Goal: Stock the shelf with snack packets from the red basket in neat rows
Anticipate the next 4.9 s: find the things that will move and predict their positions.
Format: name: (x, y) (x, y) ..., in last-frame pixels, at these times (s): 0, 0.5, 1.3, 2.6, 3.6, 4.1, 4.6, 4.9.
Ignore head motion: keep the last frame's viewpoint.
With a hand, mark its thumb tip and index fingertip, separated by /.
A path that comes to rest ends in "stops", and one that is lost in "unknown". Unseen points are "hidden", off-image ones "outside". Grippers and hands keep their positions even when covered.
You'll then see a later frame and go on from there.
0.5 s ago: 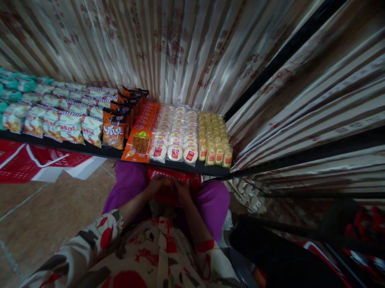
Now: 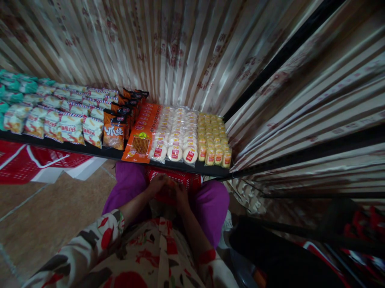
small yellow snack packet with red label: (170, 184) (169, 180) (176, 176) (205, 163) (205, 160) stops
left hand: (168, 179)/(168, 178) (170, 178)/(169, 177) (179, 180)/(177, 178) (198, 171)/(202, 164) (201, 166)/(204, 161) (203, 167)/(205, 159) (201, 171)/(206, 160) (200, 172)/(207, 161)

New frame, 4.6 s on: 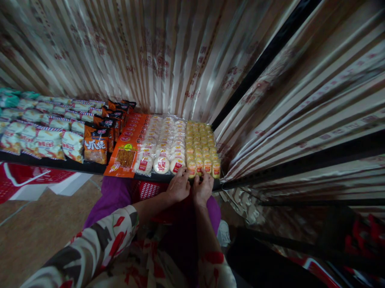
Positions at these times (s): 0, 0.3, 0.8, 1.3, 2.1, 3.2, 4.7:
left hand: (188, 184)/(193, 171) (187, 184)/(194, 172) (186, 183)/(194, 171) (186, 184)/(192, 172) (190, 182)/(197, 174) (189, 187)/(195, 176) (205, 154)/(207, 146)
right hand: (199, 176)/(201, 169) (200, 176)/(201, 170) (197, 174)/(201, 170) (196, 174)/(202, 170) (208, 173)/(216, 167) (207, 166)/(221, 162) (198, 164)/(212, 159)

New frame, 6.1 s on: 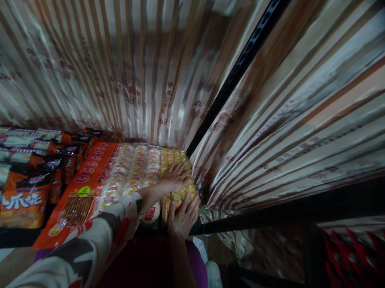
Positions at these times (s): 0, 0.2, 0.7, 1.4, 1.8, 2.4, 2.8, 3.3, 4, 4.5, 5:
right hand: (174, 203)/(190, 194) (174, 202)/(189, 194) (174, 202)/(189, 194) (174, 203)/(190, 194) (174, 202)/(190, 193) (174, 201)/(189, 193) (176, 201)/(190, 193) (170, 217)/(182, 203) (142, 231)/(152, 213) (138, 229)/(147, 210) (134, 220)/(142, 203)

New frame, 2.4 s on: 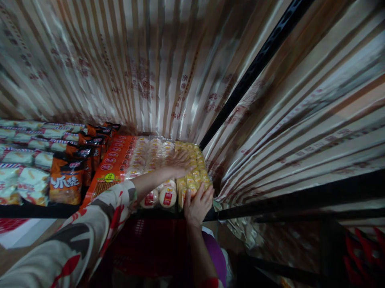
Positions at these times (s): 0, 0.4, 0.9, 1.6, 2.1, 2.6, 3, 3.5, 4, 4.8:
right hand: (190, 191)/(204, 185) (191, 191)/(205, 184) (188, 204)/(199, 192) (163, 215)/(170, 201) (159, 213)/(166, 198) (155, 206)/(161, 191) (155, 182)/(164, 170) (155, 166)/(162, 155) (156, 153)/(162, 144) (156, 151)/(161, 143)

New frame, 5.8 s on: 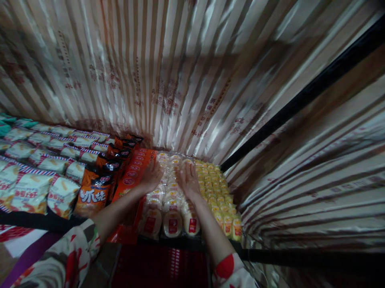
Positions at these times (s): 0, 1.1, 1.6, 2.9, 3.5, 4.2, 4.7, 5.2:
left hand: (162, 170)/(160, 164) (155, 194)/(154, 182) (159, 196)/(156, 183) (148, 260)/(158, 239) (146, 261)/(159, 241) (157, 245)/(168, 231) (162, 238)/(171, 225) (163, 239)/(172, 224)
right hand: (182, 172)/(187, 162) (186, 203)/(190, 189) (185, 207)/(190, 193) (171, 234)/(183, 219) (169, 231)/(185, 218) (173, 229)/(191, 218) (178, 232)/(190, 219) (178, 228)/(191, 215)

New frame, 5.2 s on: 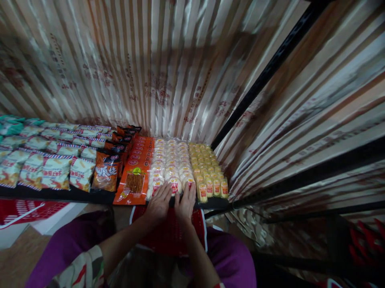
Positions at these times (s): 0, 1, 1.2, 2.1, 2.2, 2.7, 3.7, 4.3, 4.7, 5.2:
left hand: (167, 201)/(174, 191) (158, 198)/(154, 184) (158, 198)/(154, 183) (158, 198)/(153, 183) (158, 198)/(153, 182) (169, 209)/(173, 198) (160, 212)/(160, 198) (158, 209)/(161, 196) (123, 201)/(128, 185) (108, 199)/(113, 183)
right hand: (178, 193)/(188, 182) (176, 191)/(187, 182) (176, 191)/(187, 182) (170, 191)/(180, 181) (172, 191)/(182, 181) (178, 193)/(184, 183) (171, 196)/(175, 183) (161, 195)/(167, 183) (134, 187)/(144, 175) (121, 168)/(130, 163)

